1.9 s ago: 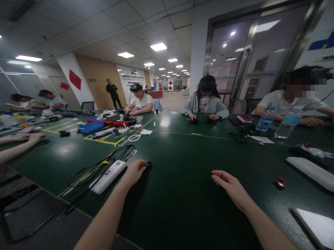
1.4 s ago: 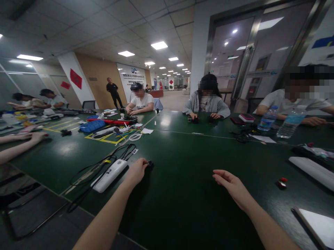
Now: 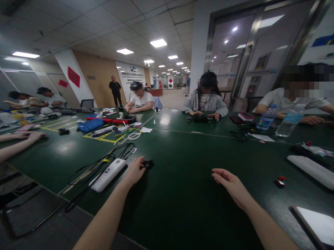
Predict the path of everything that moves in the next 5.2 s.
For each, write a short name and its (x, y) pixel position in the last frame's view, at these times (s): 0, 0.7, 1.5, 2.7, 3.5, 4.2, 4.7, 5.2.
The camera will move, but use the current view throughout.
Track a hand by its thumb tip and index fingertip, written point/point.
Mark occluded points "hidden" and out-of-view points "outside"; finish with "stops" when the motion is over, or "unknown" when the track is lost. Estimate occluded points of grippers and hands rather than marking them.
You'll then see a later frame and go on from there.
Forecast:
small black switch body: (148, 164) (176, 169) (202, 182) (202, 180) (202, 180) (202, 180) (200, 180) (199, 181)
small silver metal piece: hidden hidden hidden hidden (221, 167) (216, 170) (204, 179) (197, 175)
left hand: (144, 168)/(146, 159) (173, 175)/(173, 165) (200, 187)/(205, 177) (201, 186)/(206, 180) (198, 184)/(198, 185) (197, 183)/(200, 179) (203, 184)/(205, 179) (196, 179)/(197, 178)
right hand: (216, 175)/(213, 171) (217, 175)/(212, 171) (210, 190)/(206, 182) (211, 181)/(207, 177) (227, 168)/(222, 163) (219, 171)/(216, 167) (207, 182)/(206, 178) (212, 175)/(208, 174)

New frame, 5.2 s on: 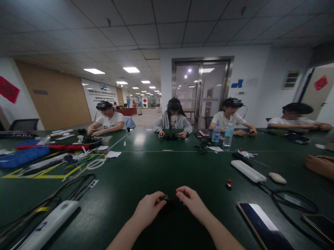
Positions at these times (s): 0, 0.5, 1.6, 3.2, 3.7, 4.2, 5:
small black switch body: (168, 203) (102, 201) (103, 201) (99, 204) (99, 204) (101, 200) (109, 199)
small silver metal piece: (165, 197) (96, 198) (104, 197) (89, 198) hidden hidden hidden
left hand: (165, 202)/(166, 200) (100, 200)/(99, 199) (103, 203)/(101, 202) (86, 196)/(90, 192) (91, 195)/(91, 193) (98, 201)/(98, 197) (101, 210)/(109, 205)

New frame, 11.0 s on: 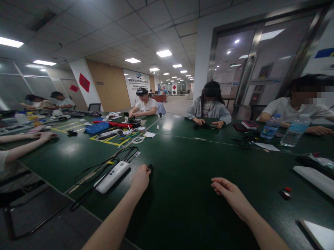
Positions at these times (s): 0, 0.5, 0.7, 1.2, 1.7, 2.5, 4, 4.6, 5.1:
small black switch body: (150, 169) (151, 170) (151, 169) (151, 170) (151, 169) (152, 170) (150, 170) (150, 169) (174, 178)
left hand: (149, 171)/(148, 171) (148, 172)/(148, 171) (149, 172)/(148, 170) (147, 168)/(148, 171) (148, 171)/(148, 171) (149, 174)/(150, 171) (146, 170)/(146, 167) (149, 171)/(150, 167) (173, 185)/(174, 172)

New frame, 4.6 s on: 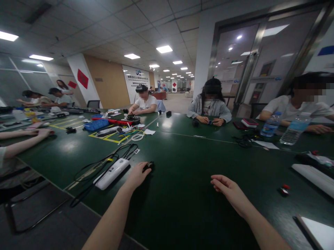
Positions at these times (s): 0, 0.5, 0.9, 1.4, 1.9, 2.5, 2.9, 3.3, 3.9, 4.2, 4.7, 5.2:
small black switch body: (150, 166) (174, 175) (207, 187) (203, 184) stops
small silver metal piece: hidden hidden hidden hidden hidden (219, 174) (222, 173) (220, 174) (217, 175) (217, 175) (213, 178) (209, 181)
left hand: (149, 168)/(150, 164) (173, 182)/(174, 169) (205, 194)/(208, 180) (202, 191)/(203, 179) (202, 192)/(203, 178) (201, 190)/(203, 179) (201, 190)/(204, 179) (200, 189)/(203, 178) (199, 188)/(203, 177) (198, 188)/(203, 177) (198, 188)/(204, 175) (199, 188)/(203, 183)
right hand: (216, 180)/(211, 177) (216, 180)/(211, 178) (219, 180)/(214, 176) (213, 190)/(209, 182) (209, 193)/(206, 187) (222, 177)/(219, 173) (225, 177)/(222, 171) (223, 177)/(220, 172) (220, 178)/(217, 173) (220, 178)/(216, 173) (216, 180)/(213, 175) (211, 183)/(208, 178)

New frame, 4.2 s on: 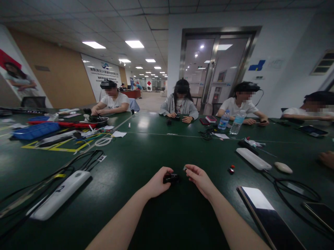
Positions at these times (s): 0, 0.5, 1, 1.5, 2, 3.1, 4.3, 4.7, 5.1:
small black switch body: (171, 178) (171, 178) (173, 180) (174, 178) (173, 175) (121, 174) (110, 174) stops
small silver metal piece: (185, 168) (182, 171) (179, 175) (178, 174) (175, 174) (116, 172) (105, 174) (105, 173) hidden
left hand: (169, 184)/(173, 172) (169, 184)/(174, 171) (170, 185)/(174, 179) (171, 181)/(174, 182) (175, 179)/(176, 173) (115, 173)/(116, 173) (103, 178)/(104, 178) (104, 175)/(105, 176) (105, 175)/(105, 176)
right hand: (187, 171)/(185, 166) (184, 173)/(182, 169) (180, 177)/(178, 173) (180, 175)/(178, 172) (179, 177)/(176, 173) (184, 170)/(180, 170) stops

